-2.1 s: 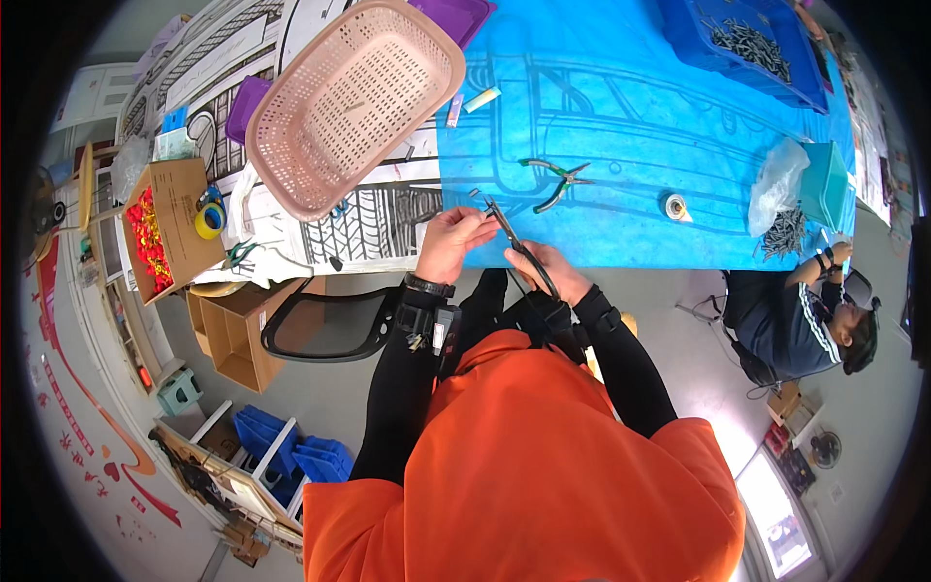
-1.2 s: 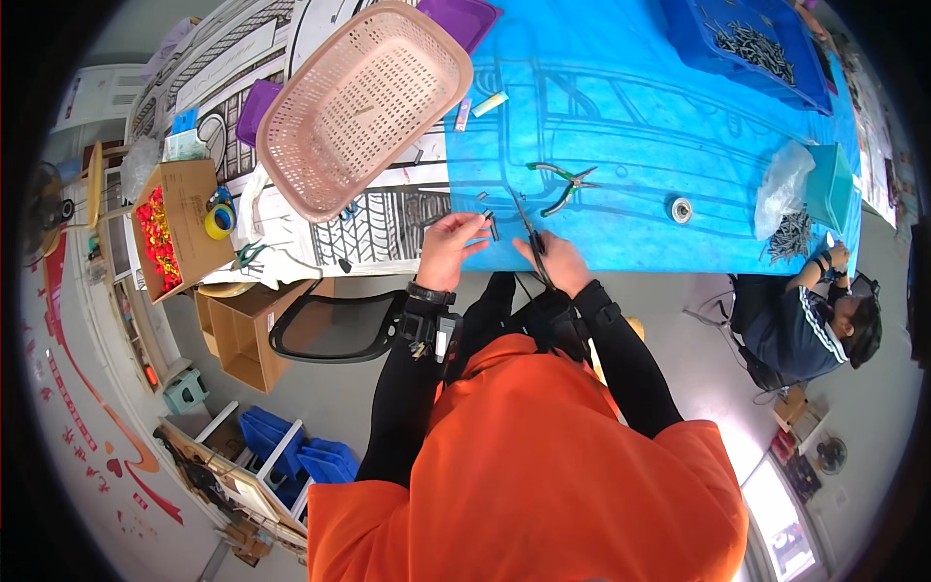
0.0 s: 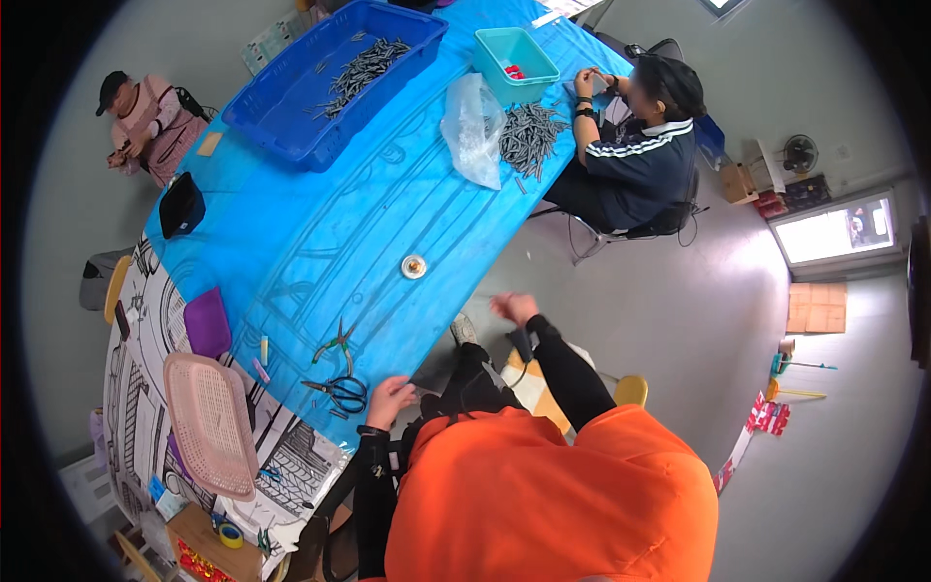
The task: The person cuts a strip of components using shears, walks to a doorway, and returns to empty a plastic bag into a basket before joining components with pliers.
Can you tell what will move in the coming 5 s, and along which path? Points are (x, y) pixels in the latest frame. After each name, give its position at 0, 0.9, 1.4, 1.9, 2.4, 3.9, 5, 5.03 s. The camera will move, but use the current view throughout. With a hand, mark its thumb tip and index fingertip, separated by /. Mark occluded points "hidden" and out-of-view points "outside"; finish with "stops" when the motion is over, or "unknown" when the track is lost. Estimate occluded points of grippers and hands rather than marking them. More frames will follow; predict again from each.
gray plastic tube: hidden hidden hidden (363, 387) (409, 373) hidden hidden hidden
left hand: (411, 386)/(408, 378) (362, 432)/(359, 439) (346, 407)/(337, 411) (356, 390)/(353, 385) (400, 377)/(402, 369) (312, 135)/(310, 136) (308, 151)/(313, 147) (304, 152)/(307, 147)
right hand: (497, 294)/(492, 298) (535, 285)/(533, 288) (459, 356)/(464, 353) (368, 392)/(369, 392) (420, 374)/(419, 373) (560, 405)/(566, 406) (562, 432)/(565, 436) (569, 434)/(572, 438)

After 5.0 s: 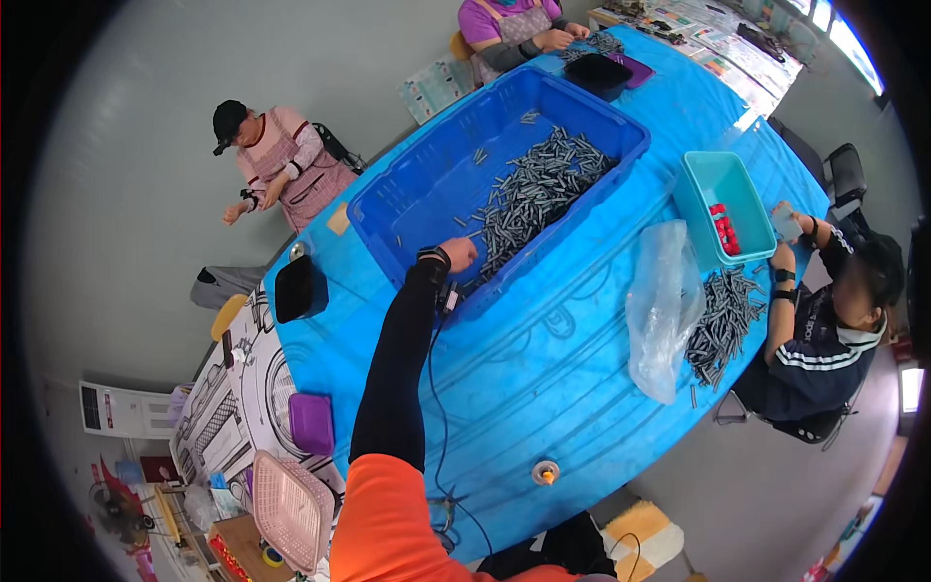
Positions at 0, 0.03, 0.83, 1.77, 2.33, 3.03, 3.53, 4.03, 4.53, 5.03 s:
gray plastic tube: hidden hidden (490, 541) (441, 578) outside (438, 576) stops
gray plastic tube: (474, 234) (461, 240) (459, 553) (434, 581) outside (432, 577) stops
left hand: (470, 261)/(476, 255) (465, 262)/(469, 255) (449, 545)/(459, 541) outside/(430, 579) outside (425, 579)/(431, 572) (424, 572)/(426, 568) (419, 577)/(408, 564) stops
right hand: outside outside (500, 550)/(500, 549) outside/(450, 578) outside (445, 581)/(449, 579) (442, 578)/(445, 577) stops

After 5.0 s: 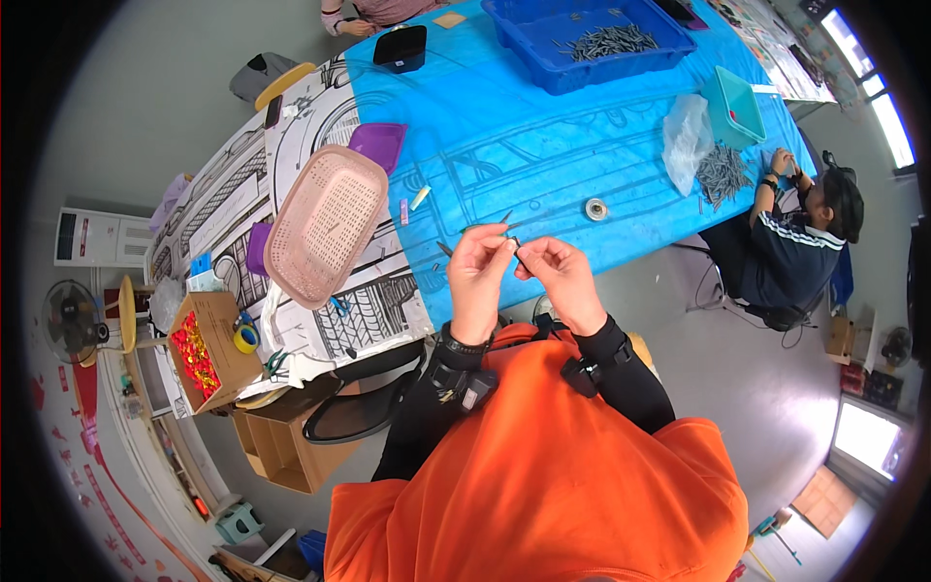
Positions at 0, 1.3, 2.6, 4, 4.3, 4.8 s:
black shears: (444, 249) (444, 249) (444, 249) (432, 294) (436, 296) (441, 299)
gray plastic tube: (518, 250) (506, 266) hidden hidden hidden hidden
gray plastic tube: (514, 244) (501, 265) hidden (456, 292) stops
left hand: (510, 246)/(503, 229) (496, 268)/(496, 263) (476, 303)/(478, 299) (448, 294)/(451, 295) stops
right hand: (526, 251)/(521, 252) (516, 262)/(513, 256) (486, 294)/(484, 293) (477, 311)/(501, 317) stops

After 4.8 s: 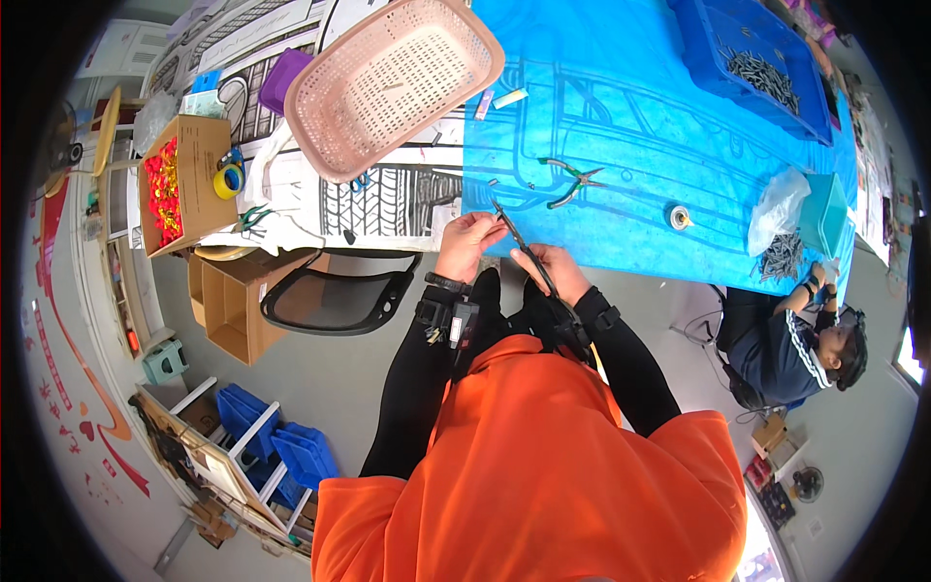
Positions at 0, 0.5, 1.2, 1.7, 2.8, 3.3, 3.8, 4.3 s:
black shears: (522, 246) (553, 241) (606, 364) (609, 351) (612, 339) (609, 309) (602, 308) (592, 299)
gray plastic tube: (499, 217) (465, 196) hidden hidden hidden hidden hidden hidden
left hand: (492, 214)/(494, 219) (468, 202)/(467, 201) (670, 61)/(659, 65) (489, 205)/(472, 186) (504, 185)/(507, 179) (493, 204)/(495, 196) (496, 199)/(499, 192) (436, 145)/(430, 138)
right hand: (515, 254)/(536, 272) (538, 253)/(560, 253) (588, 353)/(594, 365) (592, 351)/(603, 363) (594, 338)/(606, 350) (592, 317)/(605, 324) (587, 314)/(601, 322) (580, 306)/(594, 311)

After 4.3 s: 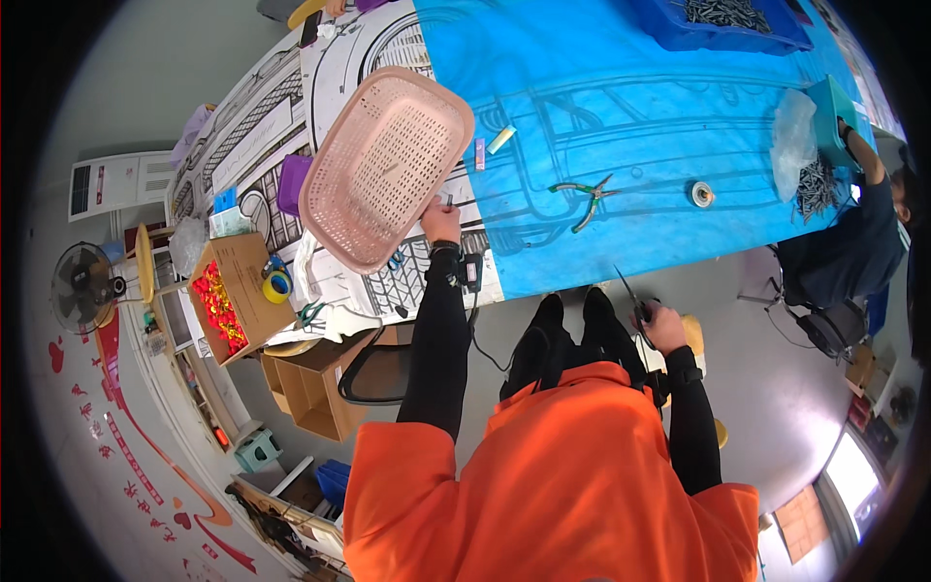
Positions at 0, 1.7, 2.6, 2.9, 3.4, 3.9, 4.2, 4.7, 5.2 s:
black shears: (639, 306) (454, 237) stops
green-handled pliers: (592, 196) (592, 196) (567, 190) (527, 180) stops
gray plastic tube: hidden hidden hidden hidden (597, 173) (595, 192) (593, 202) (586, 217) (606, 251)
left hand: (454, 205)/(446, 201) (518, 273)/(519, 263) (565, 210)/(555, 185) (606, 172)/(607, 151) (596, 173)/(592, 178) (594, 202)/(592, 202) (592, 197)/(593, 194) (570, 200)/(574, 199) (586, 265)/(583, 267)
right hand: (632, 314)/(648, 314) (528, 252)/(526, 256) (624, 276)/(626, 274) (626, 284)/(628, 280) (631, 256)/(628, 263) (606, 213)/(597, 220) (603, 220)/(597, 225) (604, 230)/(597, 234) (629, 269)/(622, 268)

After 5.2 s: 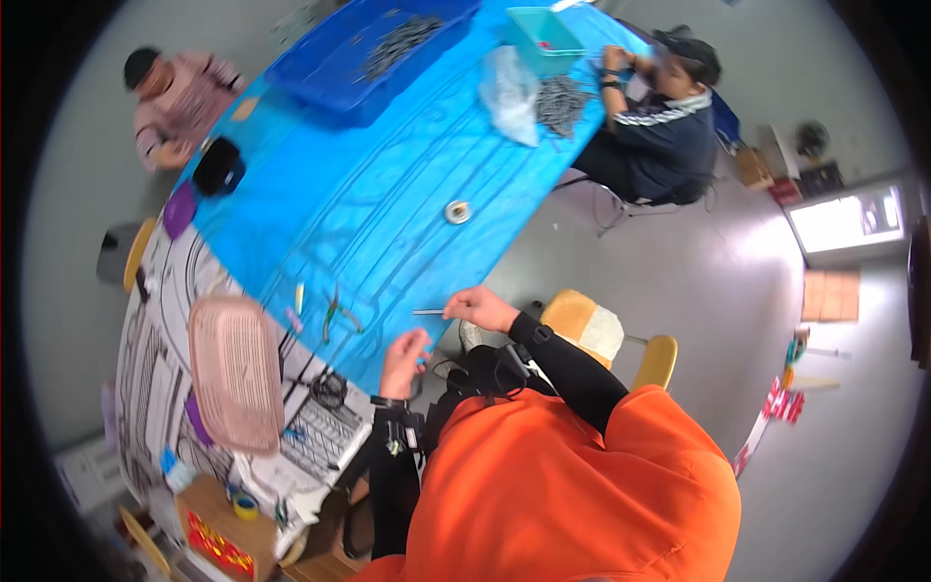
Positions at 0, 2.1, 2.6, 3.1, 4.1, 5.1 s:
gray plastic tube: (428, 311) (592, 230) (528, 267) (541, 268) (620, 225) (574, 170)
gray plastic tube: hidden (377, 264) (455, 293) (451, 282) (545, 263) (570, 175)
left hand: (422, 333)/(426, 335) (386, 273)/(381, 283) (432, 300)/(428, 302) (456, 288)/(442, 290) (542, 248)/(540, 254) (561, 168)/(559, 171)
right hand: (454, 309)/(451, 313) (606, 234)/(603, 240) (545, 266)/(544, 271) (560, 271)/(558, 275) (631, 240)/(622, 239) (588, 175)/(582, 180)

